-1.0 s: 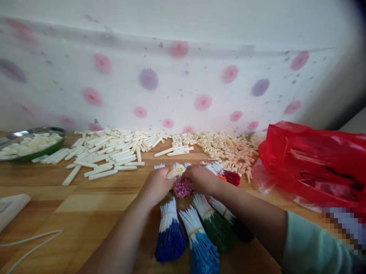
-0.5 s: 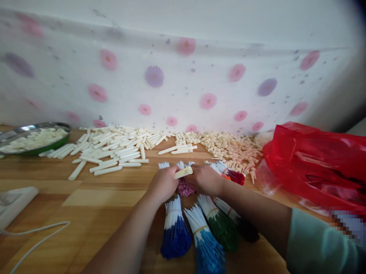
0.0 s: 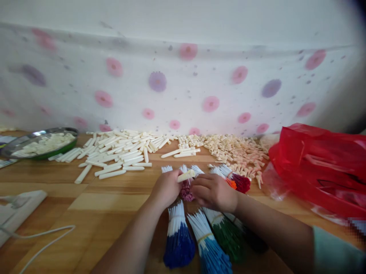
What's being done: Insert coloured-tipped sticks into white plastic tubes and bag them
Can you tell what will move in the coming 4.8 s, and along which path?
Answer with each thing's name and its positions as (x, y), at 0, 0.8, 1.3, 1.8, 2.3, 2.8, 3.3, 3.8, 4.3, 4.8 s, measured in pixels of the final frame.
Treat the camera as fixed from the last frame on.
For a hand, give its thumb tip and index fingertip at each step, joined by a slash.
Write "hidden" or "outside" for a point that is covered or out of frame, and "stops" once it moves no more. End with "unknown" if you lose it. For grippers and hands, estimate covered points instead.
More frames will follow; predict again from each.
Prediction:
white slotted plastic tube: (185, 176) (193, 183) (199, 195) (203, 201) (204, 203) (207, 187) (208, 185) (208, 184) (201, 178) (172, 163)
pink-tipped stick: hidden (208, 194) (220, 198) (241, 205) (234, 203) (222, 189) hidden hidden hidden hidden
left hand: (182, 180)/(187, 181) (210, 191)/(207, 195) (213, 193)/(212, 189) (216, 198)/(217, 196) (214, 196)/(216, 197) (208, 190)/(208, 181) (205, 186)/(203, 178) (206, 185)/(203, 177) (197, 179)/(195, 172) (179, 167)/(178, 170)
right hand: (194, 194)/(194, 197) (219, 183)/(214, 176) unknown

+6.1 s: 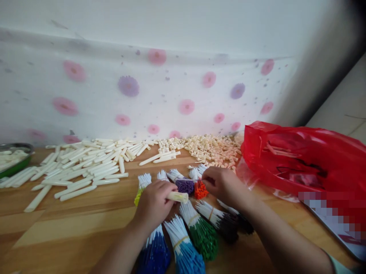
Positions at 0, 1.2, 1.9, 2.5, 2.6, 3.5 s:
white slotted plastic tube: (177, 197) (179, 206) (182, 208) (182, 194) (183, 195) (182, 188)
purple-tipped stick: (192, 180) (210, 210) (199, 204) (192, 195) (191, 195) hidden
left hand: (171, 195)/(179, 190) (188, 207)/(191, 200) (188, 205)/(189, 203) (182, 198)/(183, 189) (183, 199)/(183, 190) (182, 194)/(175, 185)
right hand: (207, 182)/(205, 188) (226, 229)/(230, 215) (208, 213)/(203, 211) (199, 198)/(192, 194) (198, 198)/(192, 198) (191, 190)/(187, 190)

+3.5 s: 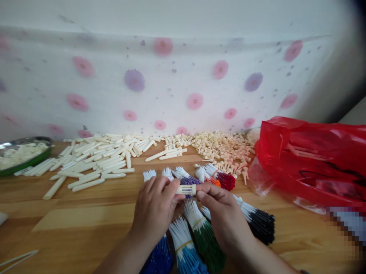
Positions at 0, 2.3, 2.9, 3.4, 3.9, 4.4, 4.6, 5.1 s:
white slotted plastic tube: (186, 190) (211, 207) (200, 203) (166, 192) (169, 195) (180, 204) (183, 209) (187, 208)
orange-tipped stick: hidden hidden hidden (187, 203) (196, 199) (229, 228) (212, 222) (205, 209)
left hand: (185, 196)/(179, 185) (209, 213)/(209, 198) (194, 200)/(205, 199) (188, 195)/(187, 206) (193, 199)/(193, 208) (193, 197)/(193, 198) (195, 200)/(195, 200) (195, 202)/(195, 197)
right hand: (196, 194)/(191, 193) (211, 181)/(213, 175) (220, 200)/(216, 205) (200, 192)/(194, 184) (203, 192)/(198, 192) (248, 261)/(250, 238) (223, 239)/(215, 234) (216, 222)/(208, 220)

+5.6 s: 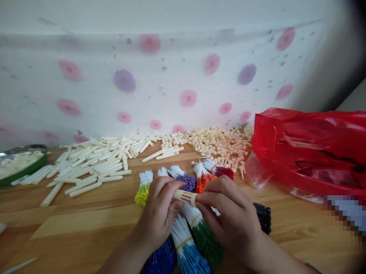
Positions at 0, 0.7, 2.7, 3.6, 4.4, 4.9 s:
white slotted plastic tube: (185, 197) (185, 192) hidden (210, 191) (164, 201) (172, 211)
red-tipped stick: hidden hidden hidden hidden (182, 198) (183, 209)
left hand: (181, 202)/(186, 186) (179, 194)/(179, 182) (218, 189)/(216, 181) (215, 197)/(207, 204) (183, 199)/(185, 202) (186, 201)/(187, 200)
right hand: (201, 201)/(196, 202) (197, 190)/(195, 195) (218, 170)/(219, 163) (227, 195)/(225, 196) (189, 194)/(185, 196) unknown

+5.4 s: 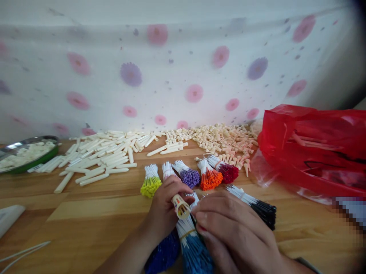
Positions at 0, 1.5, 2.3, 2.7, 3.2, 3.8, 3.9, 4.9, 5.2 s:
white slotted plastic tube: (181, 206) (186, 190) (158, 171) (137, 228) (144, 254) (156, 204) (161, 200) (176, 205) (180, 208)
dark blue-tipped stick: hidden hidden hidden hidden hidden (168, 224) (173, 215) (197, 225) (206, 229)
left hand: (192, 193)/(194, 197) (178, 190)/(183, 179) (165, 172)/(163, 178) (144, 233)/(151, 226) (153, 260)/(160, 231) (171, 217)/(170, 217) (176, 213)/(174, 215) (184, 203)/(188, 198) (187, 203)/(191, 202)
right hand: (201, 227)/(190, 225) (195, 187)/(197, 193) (171, 257)/(166, 255) (166, 250)/(156, 249) (156, 256)/(154, 257) (179, 204)/(183, 202) (179, 201)/(183, 199) unknown

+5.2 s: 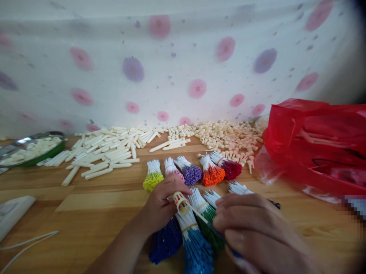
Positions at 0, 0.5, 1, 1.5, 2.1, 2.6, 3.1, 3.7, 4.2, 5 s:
white slotted plastic tube: (181, 202) (183, 200) (185, 190) (185, 189) (182, 185) (174, 183) (189, 211) (188, 217) (189, 214) (181, 199)
dark blue-tipped stick: (207, 223) (189, 204) (193, 189) (187, 189) hidden hidden hidden hidden hidden hidden
left hand: (188, 198)/(193, 197) (187, 197)/(190, 196) (182, 194)/(187, 178) (183, 193)/(184, 177) (181, 189)/(183, 177) (182, 193)/(179, 196) (191, 230)/(190, 226) (187, 222)/(187, 230) (191, 225)/(188, 228) (195, 218)/(195, 217)
right hand: (225, 251)/(219, 239) (199, 208)/(190, 208) (200, 191)/(195, 192) (199, 188)/(196, 195) (200, 186)/(193, 187) (205, 241)/(204, 245) (198, 255)/(191, 256) (200, 230)/(197, 234) (192, 227)/(193, 225) (229, 230)/(232, 238)

